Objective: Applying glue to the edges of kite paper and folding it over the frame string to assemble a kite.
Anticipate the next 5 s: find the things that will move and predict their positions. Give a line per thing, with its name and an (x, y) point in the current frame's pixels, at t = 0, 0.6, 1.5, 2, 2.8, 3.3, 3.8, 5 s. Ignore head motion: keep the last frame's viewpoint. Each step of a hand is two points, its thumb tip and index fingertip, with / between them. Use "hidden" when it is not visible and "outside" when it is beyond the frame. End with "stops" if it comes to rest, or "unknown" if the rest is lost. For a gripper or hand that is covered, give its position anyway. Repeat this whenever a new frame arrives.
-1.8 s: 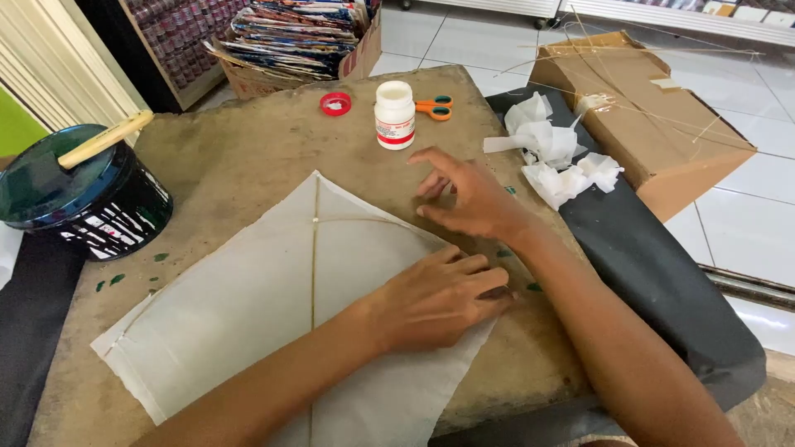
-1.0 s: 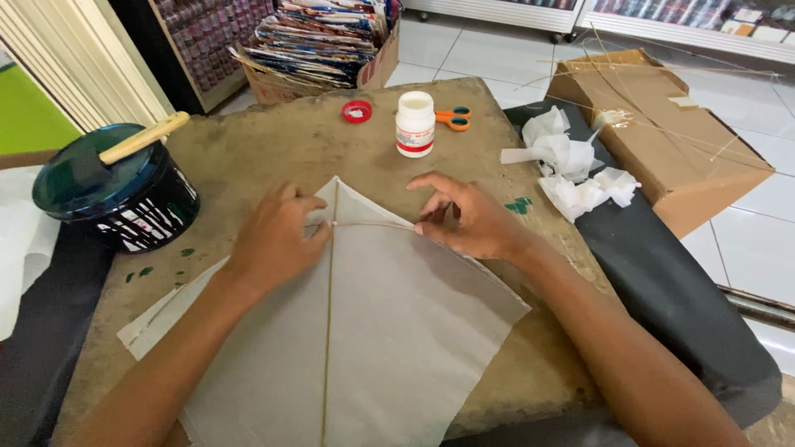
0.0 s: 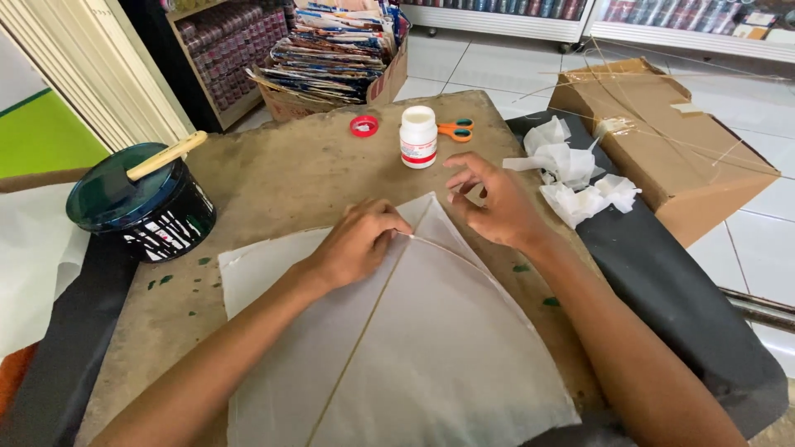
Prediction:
white paper kite with bamboo frame: (373, 333) (357, 328) (376, 311) (387, 304) stops
left hand: (390, 233)/(406, 238) (423, 246)/(436, 261) (471, 299)/(479, 321) (468, 302)/(491, 329) (434, 208)/(445, 190) (429, 209)/(439, 197) (441, 212)/(455, 190) (430, 210)/(427, 185)
right hand: (459, 200)/(443, 164) (458, 205)/(436, 175) (481, 190)/(462, 166) (488, 187)/(473, 164) (484, 186)/(469, 165) (483, 183)/(468, 159) (482, 186)/(472, 163) (408, 148)/(412, 129)

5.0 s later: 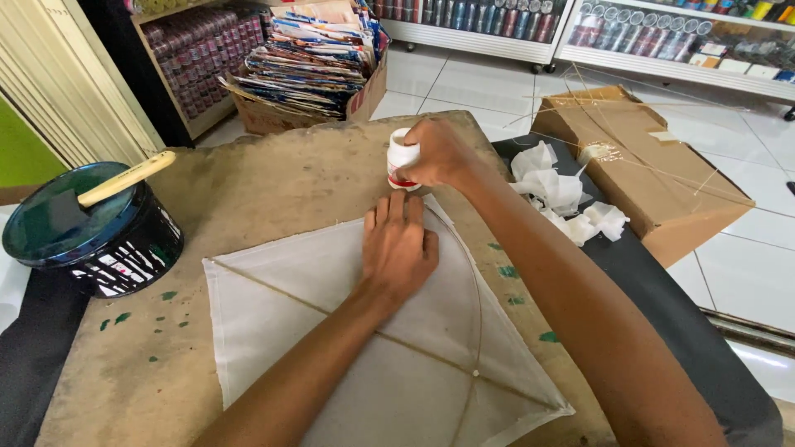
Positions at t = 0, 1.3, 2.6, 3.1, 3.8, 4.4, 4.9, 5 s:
left hand: (423, 236)/(419, 210) (424, 236)/(420, 212) (426, 232)/(433, 204) (420, 229)/(422, 194) (422, 231)/(425, 196) (426, 233)/(427, 202) stops
right hand: (399, 171)/(403, 151) (398, 175)/(405, 151) (455, 221)/(447, 205) (457, 205)/(438, 195) (458, 207)/(438, 199) (458, 211)/(439, 204) (465, 215)/(439, 209) (467, 218)/(441, 212)

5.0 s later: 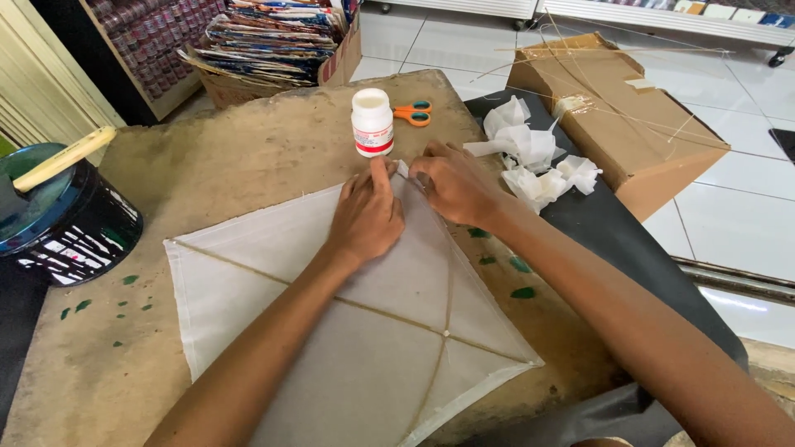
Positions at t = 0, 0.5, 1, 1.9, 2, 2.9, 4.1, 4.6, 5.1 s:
left hand: (394, 200)/(392, 169) (394, 201)/(393, 171) (393, 201)/(390, 172) (392, 201)/(400, 174) (394, 201)/(404, 178) (382, 199)/(397, 179) (391, 199)/(403, 185) (394, 199)/(414, 188) (396, 200)/(415, 192)
right hand: (433, 181)/(407, 177) (445, 201)/(422, 194) (430, 180)/(406, 171) (441, 190)/(413, 185) (448, 195)/(421, 191) (355, 131)/(366, 113) (385, 130)/(383, 91) (455, 206)/(435, 195) (461, 215)/(436, 210)

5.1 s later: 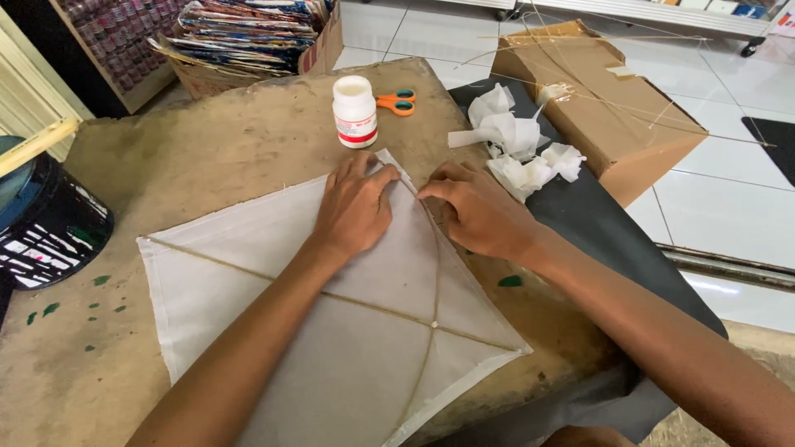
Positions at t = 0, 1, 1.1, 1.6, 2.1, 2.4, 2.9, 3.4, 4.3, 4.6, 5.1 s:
left hand: (380, 191)/(400, 183) (380, 192)/(398, 184) (380, 193)/(397, 183) (379, 192)/(395, 182) (366, 188)/(384, 174) (368, 180)/(383, 180) (372, 181)/(385, 179) (384, 194)/(398, 181) (402, 206)/(410, 213) (396, 204)/(412, 210) (395, 205)/(411, 212)
right hand: (446, 205)/(421, 200) (455, 216)/(431, 207) (447, 219)/(424, 207) (457, 203)/(440, 201) (349, 122)/(348, 98) (345, 127)/(346, 105) (357, 126)/(345, 88) (448, 209)/(429, 195) (450, 222)/(437, 207) (452, 222)/(435, 207) (461, 223)/(435, 212)

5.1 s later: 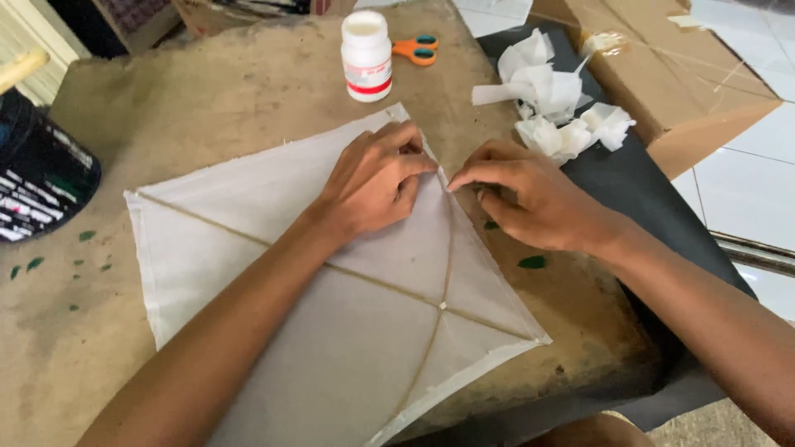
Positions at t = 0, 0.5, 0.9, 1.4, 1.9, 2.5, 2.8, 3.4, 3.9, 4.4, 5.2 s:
right hand: (484, 194)/(454, 179) (486, 195)/(454, 187) (492, 202)/(454, 200) (501, 219)/(473, 228) (480, 214)/(449, 191) (499, 227)/(464, 229) (511, 210)/(474, 219) (354, 77)/(355, 39) (352, 76)/(382, 62) (442, 105)/(419, 61) (527, 241)/(477, 232)

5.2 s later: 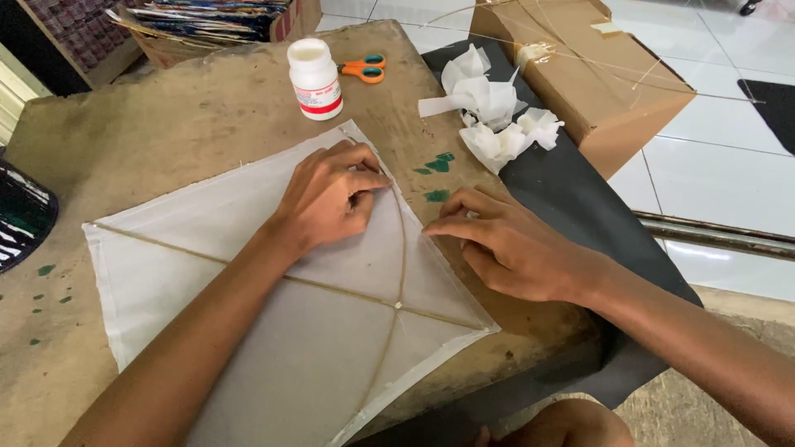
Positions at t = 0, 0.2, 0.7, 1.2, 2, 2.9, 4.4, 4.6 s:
left hand: (363, 189)/(386, 190) (360, 190)/(387, 190) (356, 190)/(387, 188) (366, 191)/(387, 194) (354, 190)/(391, 184) (355, 189)/(392, 182) (351, 183)/(372, 187) (347, 187)/(370, 186)
right hand: (470, 239)/(424, 234) (470, 243)/(425, 238) (489, 257)/(446, 279) (468, 244)/(427, 226) (469, 246)/(417, 226) (519, 278)/(484, 311) (313, 94)/(303, 58) (312, 91)/(309, 65)

